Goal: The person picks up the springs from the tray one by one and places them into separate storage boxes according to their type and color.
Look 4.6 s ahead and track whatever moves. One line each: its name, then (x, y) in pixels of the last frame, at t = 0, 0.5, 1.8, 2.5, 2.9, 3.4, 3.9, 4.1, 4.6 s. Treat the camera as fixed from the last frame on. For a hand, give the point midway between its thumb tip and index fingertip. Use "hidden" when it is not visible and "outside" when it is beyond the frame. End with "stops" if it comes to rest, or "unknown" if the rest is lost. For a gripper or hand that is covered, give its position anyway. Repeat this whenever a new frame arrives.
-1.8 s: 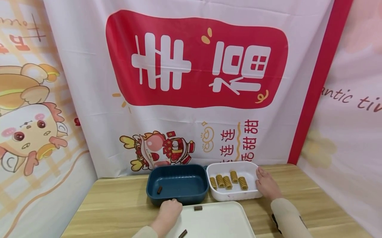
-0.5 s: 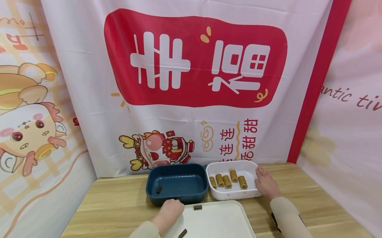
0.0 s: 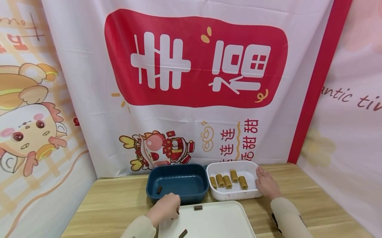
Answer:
small brown spring: (178, 212) (184, 213) (176, 170) hidden hidden hidden (184, 192) stops
left hand: (175, 214) (182, 206) (172, 169) (163, 184) (162, 180) (162, 179) (167, 184) (177, 198) (182, 230)

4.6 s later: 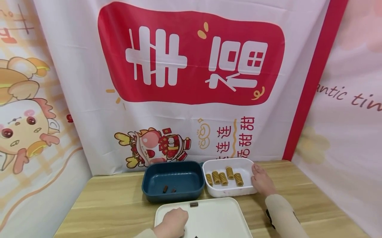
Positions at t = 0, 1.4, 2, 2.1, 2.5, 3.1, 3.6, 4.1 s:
small brown spring: hidden (196, 233) (190, 215) (187, 211) (175, 188) (159, 179) hidden hidden
left hand: (178, 227) (192, 231) (189, 210) (186, 205) (175, 184) (158, 174) (154, 176) (154, 174)

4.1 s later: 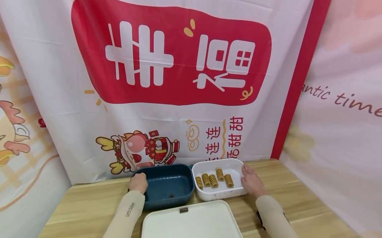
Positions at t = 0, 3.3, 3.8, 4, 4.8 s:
small brown spring: hidden hidden hidden outside (173, 224)

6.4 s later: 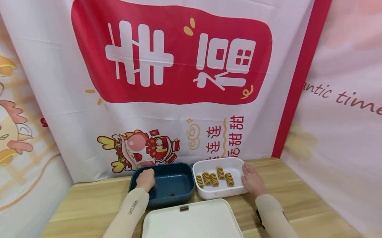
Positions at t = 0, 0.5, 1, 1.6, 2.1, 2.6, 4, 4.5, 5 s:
small brown spring: (184, 208) (184, 208) (184, 208) (184, 208) hidden hidden (188, 215) (191, 208) (189, 200)
left hand: (151, 181) (150, 183) (147, 183) (173, 208) (183, 208) (184, 210) (188, 212) (190, 203) (189, 195)

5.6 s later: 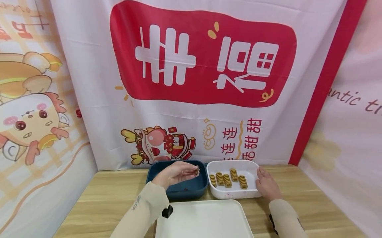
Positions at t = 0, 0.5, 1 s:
small brown spring: (197, 171) (180, 180) hidden
left hand: (194, 167) (180, 178) (170, 179)

